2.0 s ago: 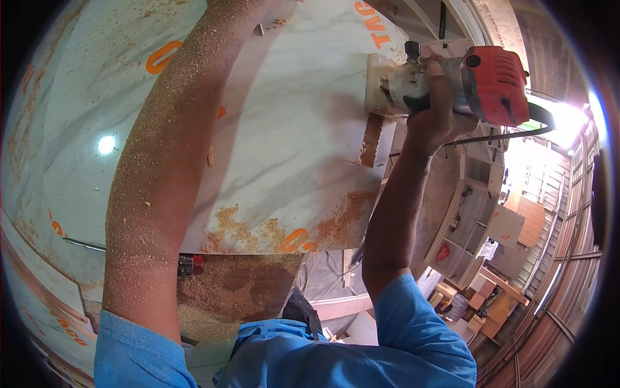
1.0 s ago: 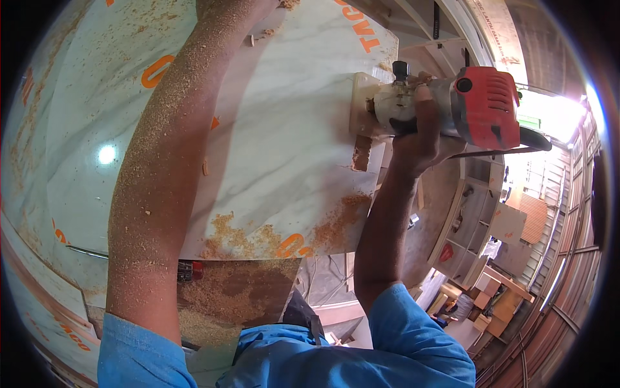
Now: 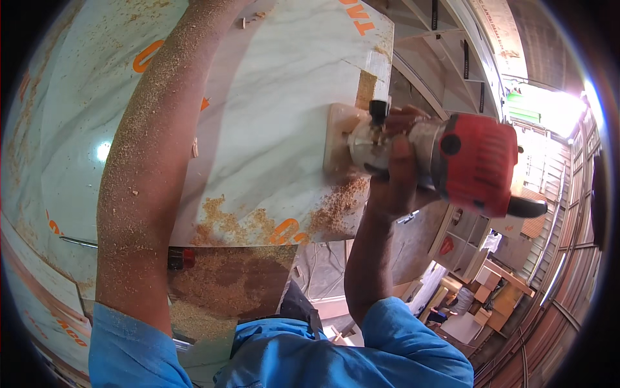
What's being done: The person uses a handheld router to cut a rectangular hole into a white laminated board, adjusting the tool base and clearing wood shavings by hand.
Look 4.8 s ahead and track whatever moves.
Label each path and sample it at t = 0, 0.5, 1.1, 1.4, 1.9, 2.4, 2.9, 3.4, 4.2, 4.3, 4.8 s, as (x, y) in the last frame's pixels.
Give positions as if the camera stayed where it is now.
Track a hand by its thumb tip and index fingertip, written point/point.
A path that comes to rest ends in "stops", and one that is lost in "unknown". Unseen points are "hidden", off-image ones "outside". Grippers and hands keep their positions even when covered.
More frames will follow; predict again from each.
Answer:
red and silver handheld router: (431, 155) (432, 153) (440, 109) (434, 152) (431, 150) (436, 143) (436, 142) (439, 134) (441, 73) (440, 79) (488, 195)
right hand: (400, 137)/(419, 116) (405, 143)/(427, 113) (419, 92)/(431, 80) (409, 142)/(423, 115) (402, 140)/(415, 113) (407, 130)/(425, 106) (410, 126)/(427, 109) (419, 113)/(437, 103) (422, 53)/(440, 48) (419, 63)/(437, 55) (497, 206)/(496, 184)

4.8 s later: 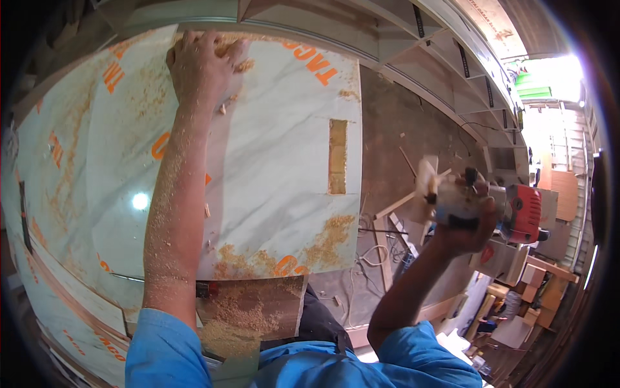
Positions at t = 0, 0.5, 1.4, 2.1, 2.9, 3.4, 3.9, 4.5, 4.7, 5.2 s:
red and silver handheld router: (481, 204) (415, 235) (396, 236) (390, 225) (467, 190) (407, 163) (392, 174) stops
left hand: (244, 45)/(217, 37) (223, 40)/(208, 45) (320, 221)/(314, 192) (344, 224)/(332, 193) (227, 139)/(180, 106) (239, 133)/(178, 98) (225, 128)/(167, 102) (230, 122)/(168, 98) stops
right hand: (492, 213)/(489, 190) (426, 225)/(418, 221) (402, 225)/(396, 226) (392, 216)/(386, 215) (480, 185)/(469, 161) (382, 150)/(409, 139) (375, 163)/(397, 143) (374, 166)/(384, 142) stops

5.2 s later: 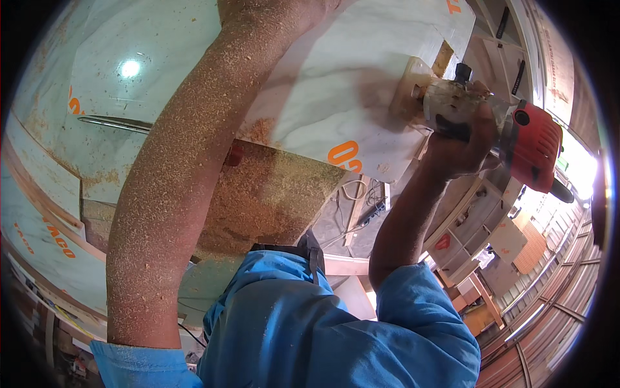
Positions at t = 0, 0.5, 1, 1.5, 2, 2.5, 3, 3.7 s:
red and silver handheld router: (485, 122) (487, 128) (488, 125) (488, 129) (487, 135) (486, 134) (485, 131) (482, 123)
right hand: (482, 107)/(492, 95) (484, 115)/(503, 106) (479, 111)/(498, 100) (482, 116)/(496, 103) (486, 129)/(487, 105) (478, 118)/(501, 110) (482, 116)/(501, 107) (473, 104)/(505, 98)

